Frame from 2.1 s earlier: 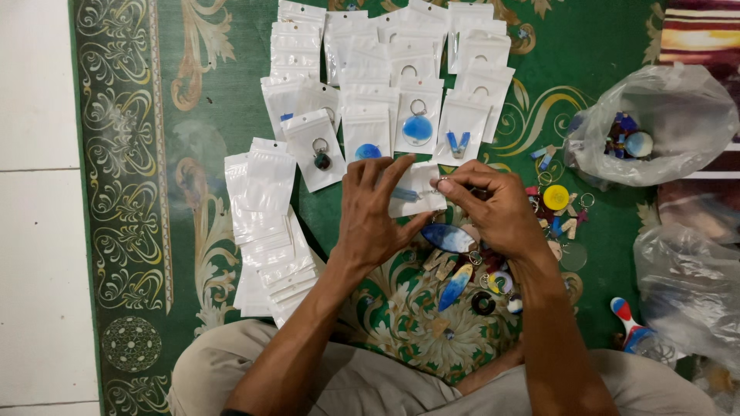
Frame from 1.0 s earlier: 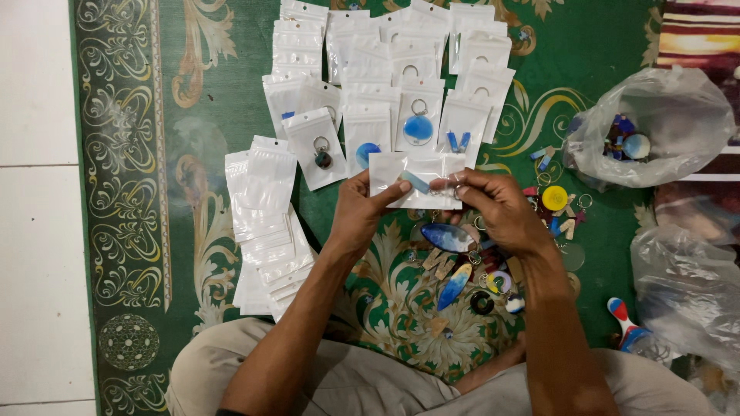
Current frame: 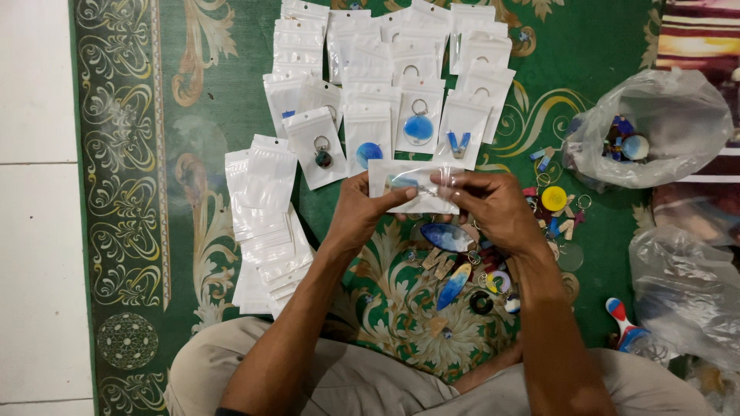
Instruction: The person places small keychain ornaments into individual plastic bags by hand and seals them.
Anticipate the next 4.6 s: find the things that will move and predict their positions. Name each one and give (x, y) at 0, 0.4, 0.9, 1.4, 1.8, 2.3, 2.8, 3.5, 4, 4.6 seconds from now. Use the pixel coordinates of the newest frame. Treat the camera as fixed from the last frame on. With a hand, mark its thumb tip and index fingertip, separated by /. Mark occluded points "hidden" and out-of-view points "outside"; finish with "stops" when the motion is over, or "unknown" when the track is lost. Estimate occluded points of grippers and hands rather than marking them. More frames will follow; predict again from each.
white zip pouch with clear front: (415, 187) (417, 193) (410, 189) (406, 189) (403, 188) (399, 188) (401, 186) (402, 185) (400, 177) (414, 208)
blue letter L keychain: (404, 184) (402, 190) (397, 186) (393, 187) (390, 184) (387, 184) (388, 185) (390, 184) (386, 179) (405, 220)
left hand: (420, 192)/(409, 184) (433, 200)/(419, 188) (417, 194)/(406, 183) (427, 193)/(411, 180) (423, 192)/(408, 186) (414, 191)/(404, 178) (417, 197)/(405, 180) (402, 179)/(400, 184) (410, 178)/(402, 175) (414, 185)/(414, 185)
right hand: (440, 192)/(433, 177) (433, 193)/(440, 178) (439, 187)/(433, 176) (430, 194)/(429, 183) (426, 194)/(428, 181) (423, 194)/(426, 176) (430, 186)/(428, 175) (431, 185)/(430, 172) (448, 172)/(444, 161) (425, 190)/(423, 181)

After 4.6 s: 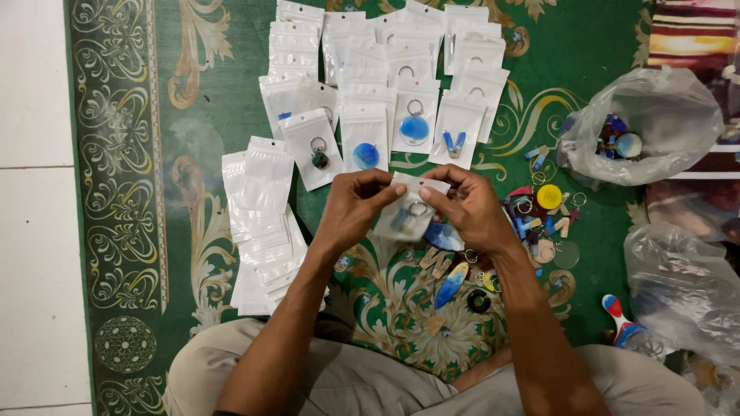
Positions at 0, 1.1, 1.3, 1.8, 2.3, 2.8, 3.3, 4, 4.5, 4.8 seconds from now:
white zip pouch with clear front: (409, 208) (407, 210) (409, 211) (413, 205) (413, 194) (416, 191) (415, 194) (413, 192) stops
blue letter L keychain: (401, 220) (405, 224) (406, 225) (409, 219) (408, 213) (407, 202) (412, 209) (408, 209) stops
left hand: (410, 185)/(410, 185) (413, 190)/(409, 195) (422, 191)/(419, 186) (403, 178)/(403, 202) (418, 200)/(413, 189) (419, 200)/(411, 190) (422, 203)/(416, 184) (416, 184)/(416, 183) (394, 174)/(397, 199) (400, 178)/(406, 194)
right hand: (420, 190)/(418, 181) (425, 187)/(435, 197) (424, 186)/(433, 198) (425, 181)/(437, 195) (439, 170)/(434, 178) (412, 198)/(418, 177) (418, 183)/(429, 189) (422, 179)/(424, 190) (426, 167)/(417, 179) (426, 169)/(420, 181)

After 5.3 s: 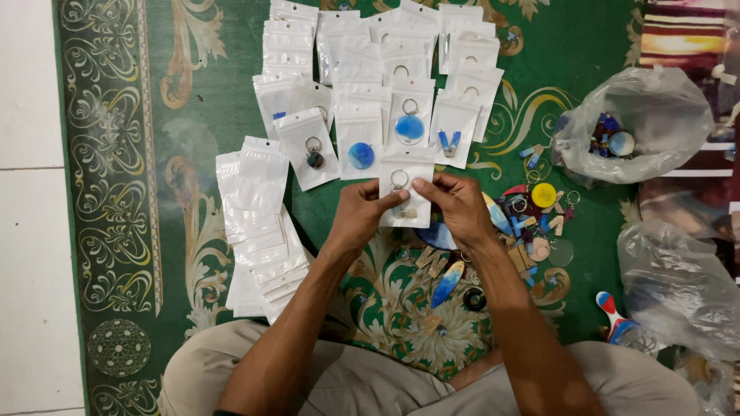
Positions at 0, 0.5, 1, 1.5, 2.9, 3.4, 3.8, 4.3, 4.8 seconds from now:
white zip pouch with clear front: (406, 188) (430, 175) (451, 156) (453, 151) (461, 136) stops
blue letter L keychain: (399, 206) (420, 189) (443, 168) (448, 160) (454, 145) stops
white zip pouch with clear front: (262, 173) (262, 173) (262, 173) (262, 173) (262, 161) (428, 197) (433, 232) (436, 193) (409, 200)
left hand: (415, 194)/(408, 187) (429, 201)/(421, 186) (437, 218)/(424, 182) (439, 219)/(424, 181) (259, 194)/(248, 194) (441, 267)/(407, 202) (447, 236)/(440, 230) (441, 212)/(434, 203) (430, 215)/(427, 213)
right hand: (410, 180)/(414, 187) (443, 170)/(444, 174) (464, 159)/(490, 139) (437, 177)/(461, 142) (279, 188)/(278, 191) (454, 179)/(452, 180) (462, 219)/(458, 210) (432, 220)/(439, 212) (430, 219)/(434, 221)

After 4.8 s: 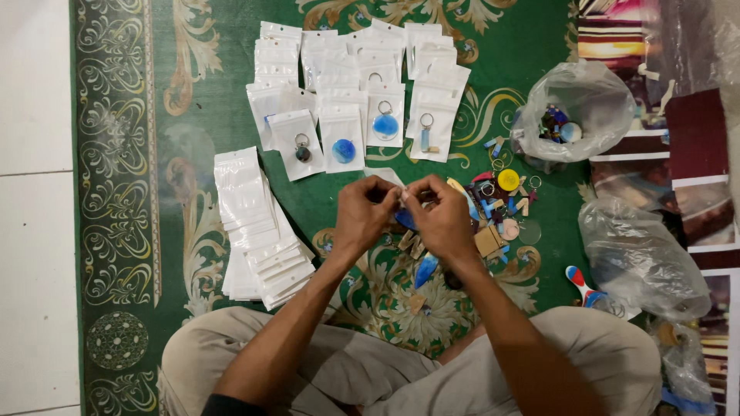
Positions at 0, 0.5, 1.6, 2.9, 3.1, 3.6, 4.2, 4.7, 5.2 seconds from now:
white zip pouch with clear front: (385, 181) (399, 171) (404, 184) (375, 205) (376, 205) (385, 208) (405, 208) (390, 193) (404, 199)
blue letter V keychain: (496, 146) (496, 146) (496, 146) (496, 146) (496, 146) (496, 146) (496, 146) (495, 149) (474, 151)
left hand: (404, 193)/(401, 192) (397, 187)/(403, 191) (395, 188)/(399, 163) (407, 215)/(405, 165) (404, 221)/(408, 173) (409, 223)/(412, 198) (408, 215)/(412, 194) (403, 205)/(392, 177) (419, 215)/(406, 182)
right hand: (403, 194)/(407, 196) (403, 194)/(401, 191) (417, 191)/(414, 183) (397, 199)/(401, 196) (404, 208)/(390, 216) (410, 215)/(400, 227) (398, 213)/(396, 226) (497, 163)/(491, 136) (465, 161)/(467, 143)

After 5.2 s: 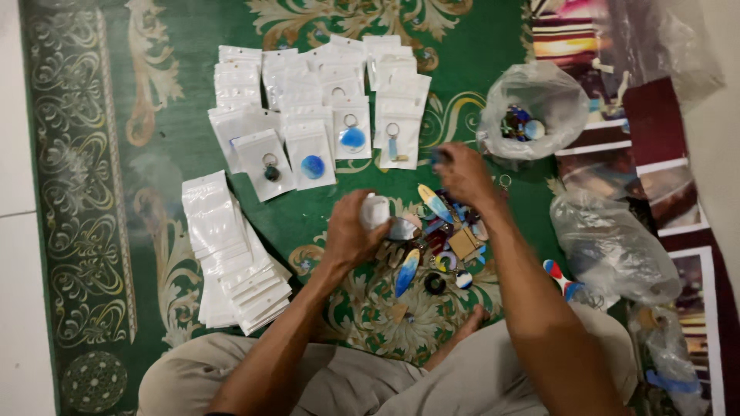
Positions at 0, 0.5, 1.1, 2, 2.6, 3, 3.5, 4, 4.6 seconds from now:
white zip pouch with clear front: (373, 211) (317, 188) (317, 201) (309, 183) (314, 213) (319, 214) (320, 210) (322, 206) (310, 191)
blue letter V keychain: (439, 157) (349, 170) (329, 164) (330, 161) (339, 167) (339, 172) (339, 164) (339, 167) (338, 150)
left hand: (390, 225)/(374, 194) (343, 184)/(333, 173) (331, 183)/(333, 175) (332, 178)/(330, 162) (333, 181)/(340, 175) (334, 178)/(348, 177) (334, 186)/(344, 171) (346, 194)/(343, 176) (344, 188)/(297, 123)
right hand: (432, 167)/(433, 149) (360, 170)/(354, 158) (348, 165)/(345, 146) (343, 165)/(341, 150) (353, 159)/(351, 151) (353, 157)/(352, 159) (354, 151)/(359, 159) (354, 150)/(361, 162) (356, 153)/(358, 144)

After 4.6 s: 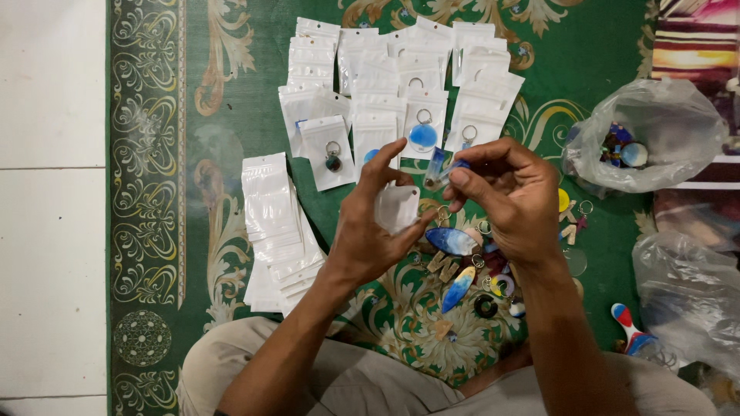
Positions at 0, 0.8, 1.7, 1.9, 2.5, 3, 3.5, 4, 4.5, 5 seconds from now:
white zip pouch with clear front: (395, 209) (388, 199) (388, 199) (391, 197) (399, 200) (404, 185) (407, 185) (411, 185) (415, 200) (417, 204)
blue letter V keychain: (442, 171) (392, 190) (393, 208) (395, 204) (402, 203) (404, 191) (390, 187) (398, 197) (404, 215) (408, 222)
left hand: (432, 209)/(397, 132) (415, 197)/(378, 136) (419, 230)/(382, 127) (400, 206)/(398, 196) (405, 201)/(399, 188) (394, 196)/(392, 189) (405, 192)/(404, 187) (409, 211)/(407, 187) (404, 182)/(411, 184) (407, 184)/(410, 186)
right hand: (453, 172)/(457, 162) (405, 196)/(412, 195) (409, 203)/(404, 207) (416, 188)/(412, 190) (417, 208)/(413, 203) (422, 200)/(415, 191) (414, 207)/(402, 189) (435, 182)/(452, 147) (417, 195)/(418, 185) (416, 189)/(422, 192)

